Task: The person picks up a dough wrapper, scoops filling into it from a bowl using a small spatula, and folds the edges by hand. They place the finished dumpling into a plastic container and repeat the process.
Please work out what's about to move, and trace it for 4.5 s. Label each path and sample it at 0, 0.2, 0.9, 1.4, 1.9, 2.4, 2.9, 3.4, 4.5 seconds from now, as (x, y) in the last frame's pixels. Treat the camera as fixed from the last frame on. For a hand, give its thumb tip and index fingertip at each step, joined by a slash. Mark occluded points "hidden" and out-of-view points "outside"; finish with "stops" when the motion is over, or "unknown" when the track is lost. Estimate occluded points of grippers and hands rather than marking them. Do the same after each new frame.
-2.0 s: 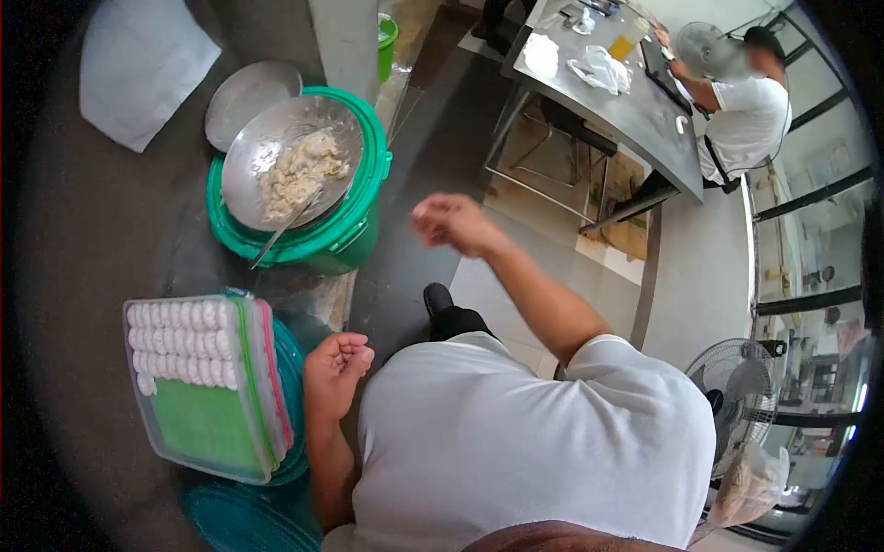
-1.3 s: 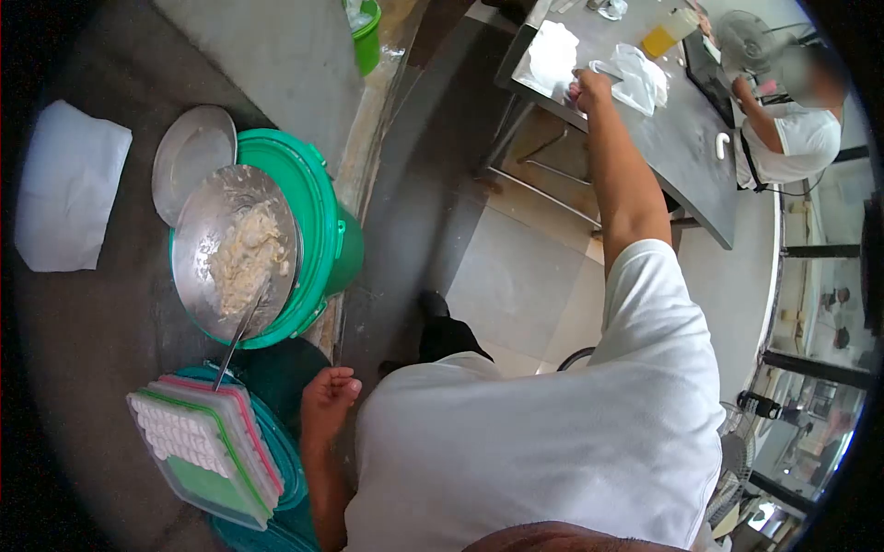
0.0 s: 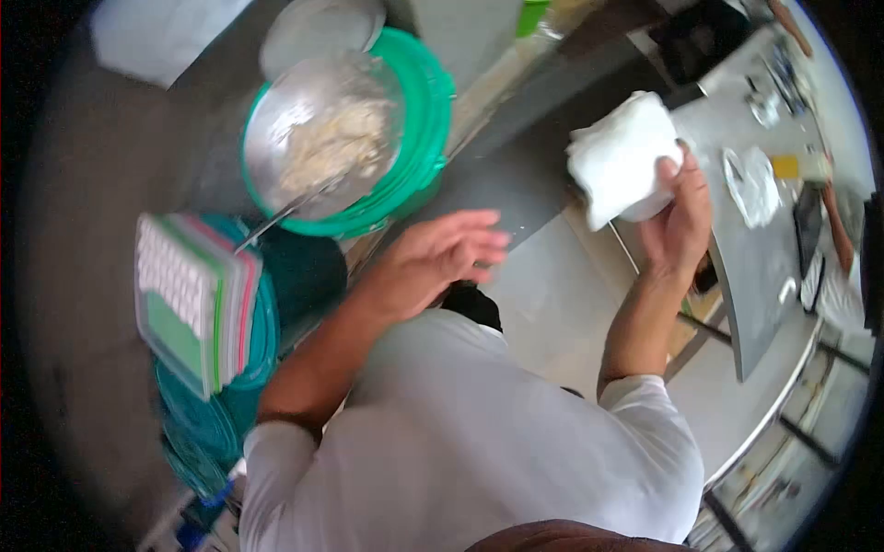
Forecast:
stack of white dough wrappers: (626, 157) (400, 202) (173, 356) (177, 372) (174, 363) (168, 363) (175, 353) (167, 288) (169, 279)
dough wrapper folded into a dumpling: hidden hidden hidden hidden hidden hidden (153, 300) (188, 263) (307, 196)
left hand: (470, 242)/(495, 221) (366, 215)/(399, 166) (183, 377)/(172, 348) (185, 384)/(176, 361) (178, 383)/(168, 359) (168, 386)/(160, 359) (172, 387)/(162, 355) (154, 308)/(153, 291) (300, 221)/(299, 164)
right hand: (669, 160)/(662, 141) (453, 221)/(462, 203) (169, 365)/(154, 342) (161, 372)/(154, 368) (157, 355)/(152, 345) (137, 329)/(147, 326) (146, 296)/(142, 285) (175, 249)/(169, 236) (395, 167)/(307, 184)

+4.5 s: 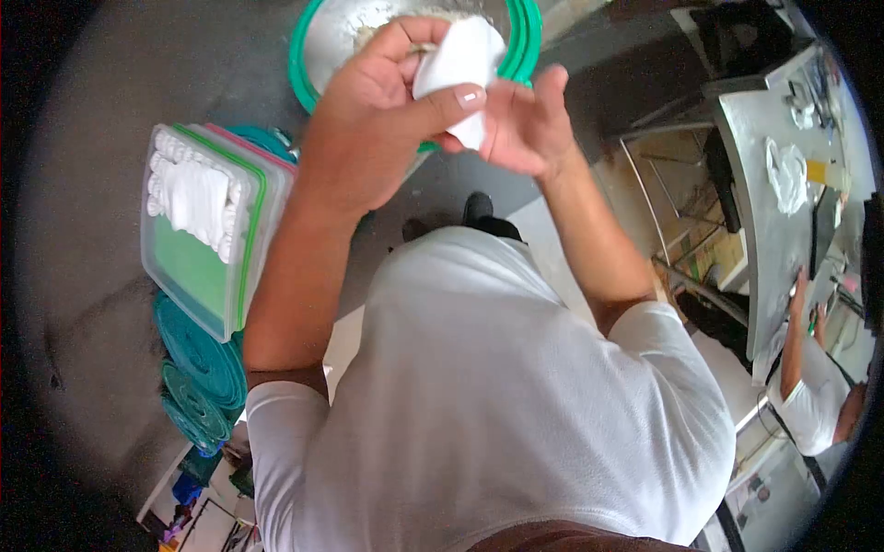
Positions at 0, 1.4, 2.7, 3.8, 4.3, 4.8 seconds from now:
dough wrapper folded into a dumpling: (459, 72) (503, 100) (461, 76) (451, 70) (415, 78) (363, 116)
small metal spatula: hidden (422, 93) (424, 91) (403, 88) (307, 142) (307, 142)
left hand: (477, 89)/(465, 31) (376, 119)/(394, 107) (354, 137)/(374, 109) (342, 124)/(360, 103) (388, 68)/(412, 65) (370, 175)/(360, 103)
right hand: (568, 67)/(436, 67) (536, 68)/(504, 71) (498, 37)/(461, 47) (474, 38)/(445, 45) (431, 68)/(410, 53) (381, 145)/(361, 93)

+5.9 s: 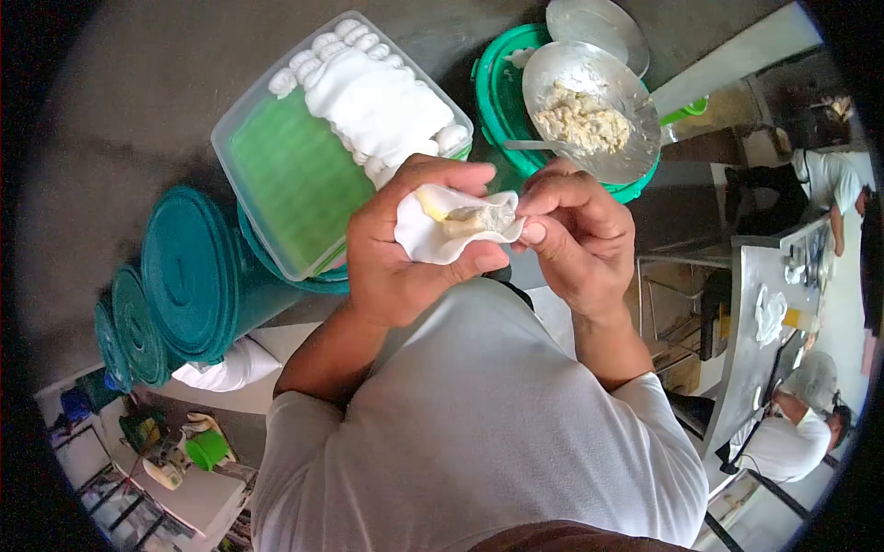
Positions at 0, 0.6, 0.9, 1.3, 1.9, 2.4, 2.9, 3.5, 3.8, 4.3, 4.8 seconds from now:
dough wrapper folded into a dumpling: (456, 224) (429, 246) (439, 246) (443, 243) (445, 230) (459, 226) (466, 219) (462, 216) (457, 212) (425, 177) (419, 167)
left hand: (505, 252)/(486, 181) (486, 270)/(466, 210) (492, 267)/(475, 216) (485, 259)/(469, 203) (480, 254)/(472, 213) (483, 247)/(477, 206) (460, 212)/(450, 187) (458, 204)/(454, 184) (440, 202)/(452, 165) (422, 173)/(437, 136) (436, 181)/(428, 138)
right hand: (526, 228)/(533, 195) (497, 250)/(492, 220) (498, 252)/(499, 223) (496, 252)/(502, 225) (493, 237)/(504, 220) (489, 244)/(498, 218) (490, 227)/(499, 201) (481, 212)/(487, 190) (481, 207)/(478, 182) (468, 180)/(473, 154) (452, 141)/(450, 167)

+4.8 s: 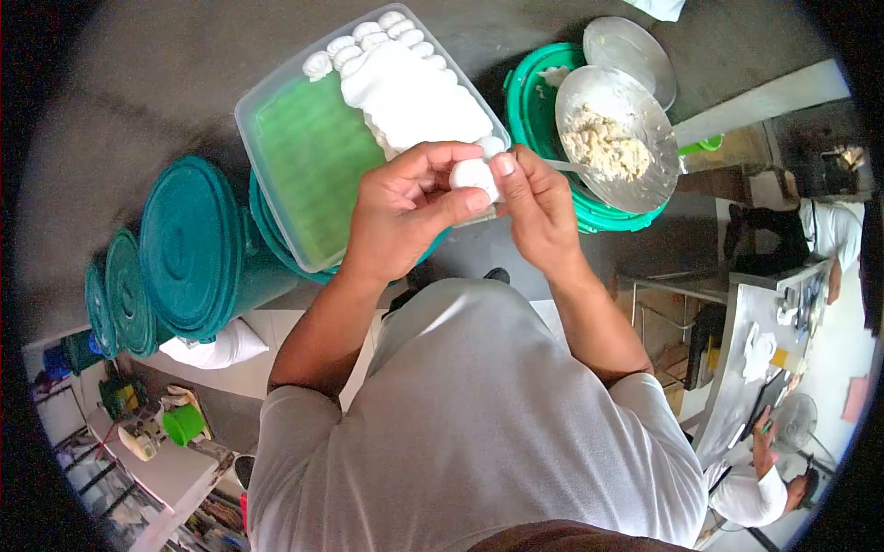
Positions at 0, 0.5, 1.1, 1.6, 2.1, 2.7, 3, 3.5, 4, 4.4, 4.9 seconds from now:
stack of white dough wrappers: (413, 99) (413, 99) (413, 99) (413, 99) (413, 99) (449, 105) (488, 61) (416, 113) (394, 154) stops
dough wrapper folded into a dumpling: (474, 181) (406, 160) (310, 81) (324, 75) (318, 80) stops
left hand: (479, 194)/(475, 149) (429, 172)/(413, 132) (320, 89)/(310, 64) (329, 81)/(324, 55) (362, 91)/(343, 118) (423, 72)/(407, 70) (458, 128)/(434, 76) (364, 136)/(373, 102) (368, 157)/(372, 123) stops
right hand: (501, 157)/(491, 181) (427, 134)/(444, 154) (413, 139)/(415, 147) (455, 135)/(458, 142) (432, 79)/(441, 86) (441, 47)/outside (473, 41)/(464, 19) (444, 20)/(433, 26) (383, 137)/(400, 120) (385, 131)/(390, 117) (392, 123)/(399, 101)

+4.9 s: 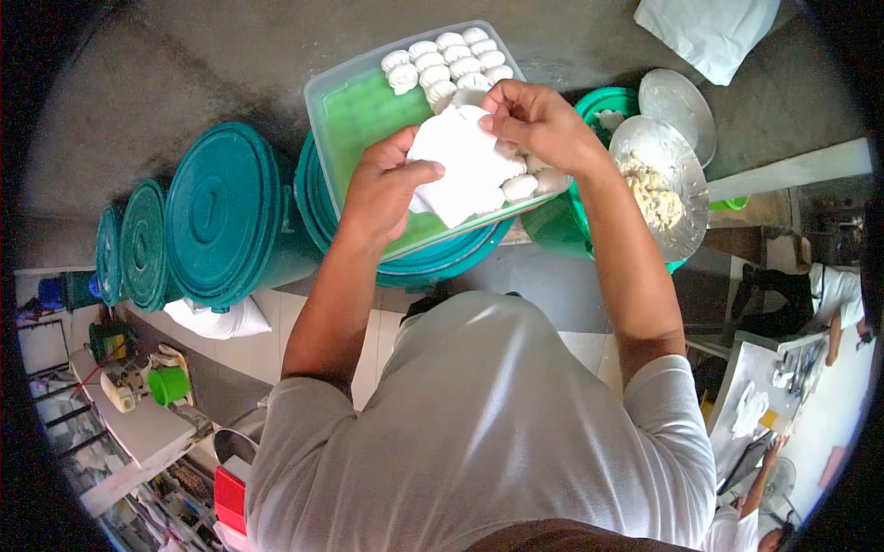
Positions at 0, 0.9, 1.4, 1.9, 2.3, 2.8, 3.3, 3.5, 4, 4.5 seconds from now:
stack of white dough wrappers: (460, 163) (387, 143) (427, 153) (437, 159) (438, 159) (442, 160) (374, 141) (393, 139) (406, 142) (445, 139)
left hand: (442, 168)/(451, 132) (382, 152)/(385, 109) (419, 152)/(424, 113) (435, 153)/(439, 118) (426, 147)/(437, 117) (420, 148)/(438, 115) (344, 140)/(353, 104) (356, 136)/(370, 99) (368, 136)/(380, 98) (399, 126)/(413, 87)
right hand: (475, 138)/(485, 119) (478, 102)/(484, 91) (441, 147)/(456, 130) (449, 152)/(455, 137) (461, 141)/(459, 134) (461, 136)/(468, 132) (532, 81)/(523, 64) (500, 97)/(488, 82) (593, 67)/(588, 76) (616, 101)/(626, 97)

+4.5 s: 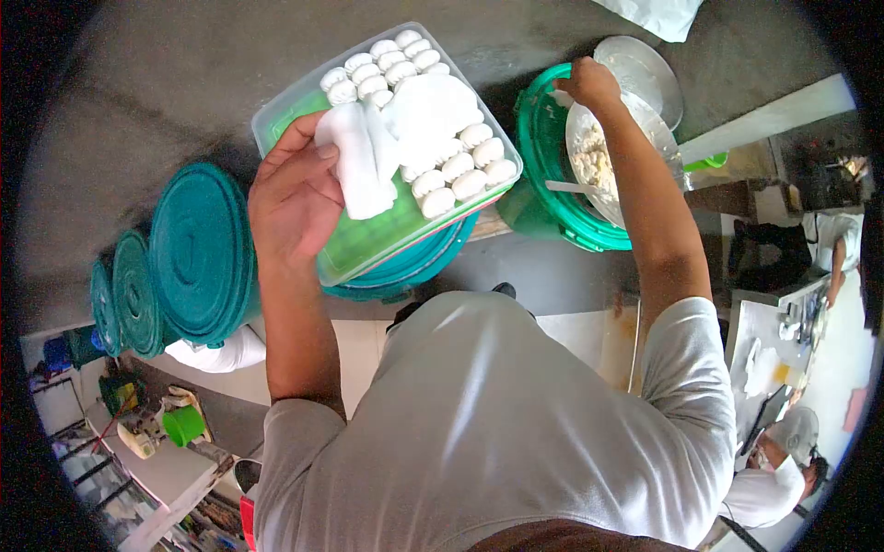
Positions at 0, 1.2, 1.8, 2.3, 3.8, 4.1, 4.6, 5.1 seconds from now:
stack of white dough wrappers: (359, 157) (430, 108) stops
small metal spatula: (572, 188) (572, 188) (572, 188) (572, 188) (572, 188) (616, 197) (606, 196) (605, 196)
round white dough wrapper: hidden (309, 143) (402, 135) (390, 154) (610, 175) (670, 232) (648, 269) (638, 258)
left hand: (323, 151)/(331, 110) (295, 143)/(292, 110) (343, 133)/(350, 112) (379, 146)/(385, 124) (403, 108)/(403, 69) (585, 208)/(599, 187) (583, 191)/(590, 187) (578, 179)/(587, 173)
right hand: (567, 77)/(576, 70) (429, 92)/(441, 75) (414, 116)/(391, 100) (390, 149)/(407, 144) (656, 172)/(631, 149) (698, 240)/(686, 219) (678, 264)/(657, 253) (665, 250)/(645, 241)

